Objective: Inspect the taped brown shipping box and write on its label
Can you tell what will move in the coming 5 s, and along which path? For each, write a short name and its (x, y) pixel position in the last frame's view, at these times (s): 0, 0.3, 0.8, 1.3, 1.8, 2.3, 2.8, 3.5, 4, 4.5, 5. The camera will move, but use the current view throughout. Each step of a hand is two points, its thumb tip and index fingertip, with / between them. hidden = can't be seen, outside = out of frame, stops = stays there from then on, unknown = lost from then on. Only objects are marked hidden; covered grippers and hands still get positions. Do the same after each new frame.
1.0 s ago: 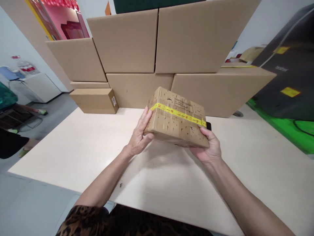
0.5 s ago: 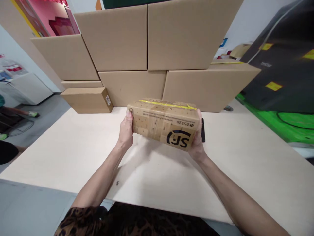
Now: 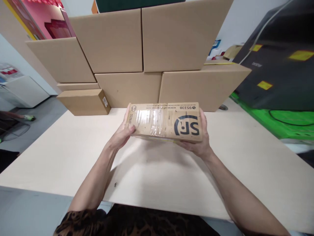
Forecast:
taped brown SF shipping box: (165, 122) (162, 120) (161, 125) (166, 130) (168, 124) (172, 127) (172, 127) (171, 115) (155, 116) (163, 127) (158, 129)
left hand: (133, 126)/(137, 105) (142, 144)/(124, 98) (149, 151)/(132, 106) (152, 156)/(139, 109) (146, 149)/(129, 99) (142, 133)/(139, 118) (143, 137)/(132, 103) unknown
right hand: (173, 143)/(191, 107) (183, 138)/(185, 112) (184, 121)/(185, 107) (191, 118)/(192, 109) (210, 144)/(200, 104) (187, 142)/(207, 104) (190, 140)/(208, 104) (198, 115)/(188, 114) (172, 131)/(182, 113) (171, 129)/(171, 118) (169, 131)/(172, 121)

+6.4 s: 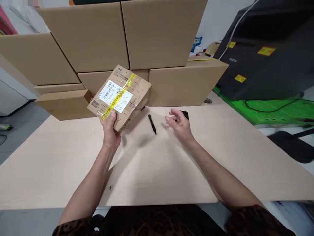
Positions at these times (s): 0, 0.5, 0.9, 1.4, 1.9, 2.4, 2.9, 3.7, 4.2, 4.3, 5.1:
taped brown SF shipping box: (138, 107) (125, 104) (137, 112) (143, 117) (142, 117) (141, 116) (141, 117) (143, 119) (138, 121) stops
black marker pen: (152, 124) (153, 125) (175, 116) (165, 121) (153, 124) (166, 123) (160, 147) (158, 152) stops
black smartphone with red edges: (184, 117) (184, 117) (184, 117) (184, 117) (184, 117) (184, 117) (184, 117) (180, 121) (179, 120) (181, 118) (143, 130)
right hand: (163, 118)/(167, 110) (152, 125)/(154, 126) (169, 117)/(174, 116) (155, 120)/(162, 122) (150, 120)/(153, 126) (162, 117)/(163, 120) (167, 143)/(160, 147) (171, 122)/(186, 115) (176, 114)/(184, 120) (181, 114)/(184, 119) (152, 133)/(154, 124)

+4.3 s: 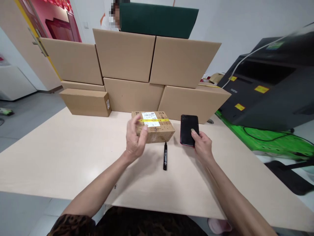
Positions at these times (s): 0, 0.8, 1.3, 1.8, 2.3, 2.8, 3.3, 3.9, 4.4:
taped brown SF shipping box: (153, 126) (153, 126) (153, 126) (153, 126) (153, 126) (153, 126) (153, 126) (152, 120) (167, 125)
black smartphone with red edges: (189, 130) (158, 134) (159, 133) (160, 133) (176, 130) (185, 137) (186, 138) (189, 137) (189, 137)
left hand: (145, 127)/(140, 115) (164, 148)/(160, 142) (164, 149)/(160, 143) (163, 147)/(160, 142) (162, 146)/(160, 137) (162, 149)/(160, 141) (145, 133)/(144, 130) (131, 121)/(137, 120) (142, 135)/(139, 119)
right hand: (189, 127)/(190, 132) (163, 139)/(164, 132) (163, 140)/(164, 131) (163, 140)/(164, 130) (179, 140)/(179, 140) (184, 138)/(192, 144) (191, 149)/(194, 147) (172, 125)/(167, 121) (181, 132)/(178, 123)

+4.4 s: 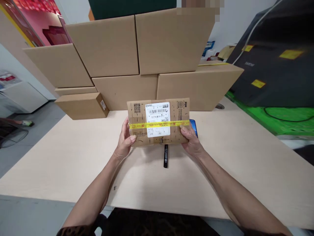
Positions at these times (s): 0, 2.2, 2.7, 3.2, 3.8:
taped brown SF shipping box: (159, 122) (165, 129) (167, 126) (161, 136) (152, 137)
right hand: (179, 127)/(176, 116) (187, 128)/(186, 113) (185, 138)/(190, 110) unknown

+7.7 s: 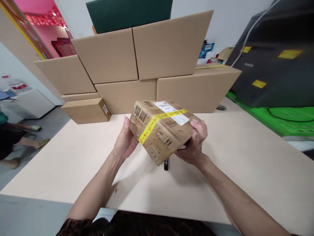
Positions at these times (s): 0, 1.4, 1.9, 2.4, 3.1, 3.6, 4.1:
taped brown SF shipping box: (163, 130) (158, 129) (157, 126) (158, 125) (156, 132) (156, 125) (163, 125)
left hand: (127, 116)/(143, 116) (137, 134)/(134, 114) (131, 124)/(137, 118) (140, 129)/(135, 113) (113, 119)/(135, 119) (130, 123)/(132, 120) (142, 136)/(136, 118)
right hand: (169, 141)/(181, 130) (179, 130)/(173, 123) (175, 131)/(176, 115) (175, 129)/(170, 120) (167, 145)/(187, 122) (176, 136)/(180, 122) (180, 128)/(178, 118)

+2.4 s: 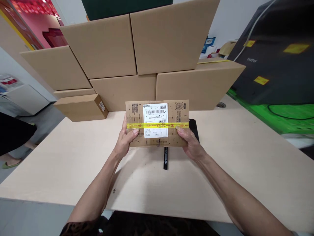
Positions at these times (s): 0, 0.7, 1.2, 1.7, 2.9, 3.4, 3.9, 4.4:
taped brown SF shipping box: (158, 123) (156, 131) (155, 124) (163, 124) (167, 123) (167, 122) (160, 125) (141, 112)
black marker pen: (166, 157) (166, 157) (166, 157) (166, 157) (166, 157) (166, 157) (166, 157) (134, 158)
left hand: (138, 129)/(133, 111) (110, 118)/(133, 117) (128, 122)/(130, 118) (141, 135)/(135, 116) (141, 135)/(138, 116) (134, 135)/(137, 114) (136, 124)/(141, 122) (122, 121)/(128, 117)
right hand: (176, 128)/(170, 118) (167, 144)/(188, 121) (176, 135)/(182, 120) (180, 127)/(178, 116) (200, 117)/(182, 117) (191, 122)/(187, 112) (175, 142)/(181, 119) (137, 170)/(133, 157)

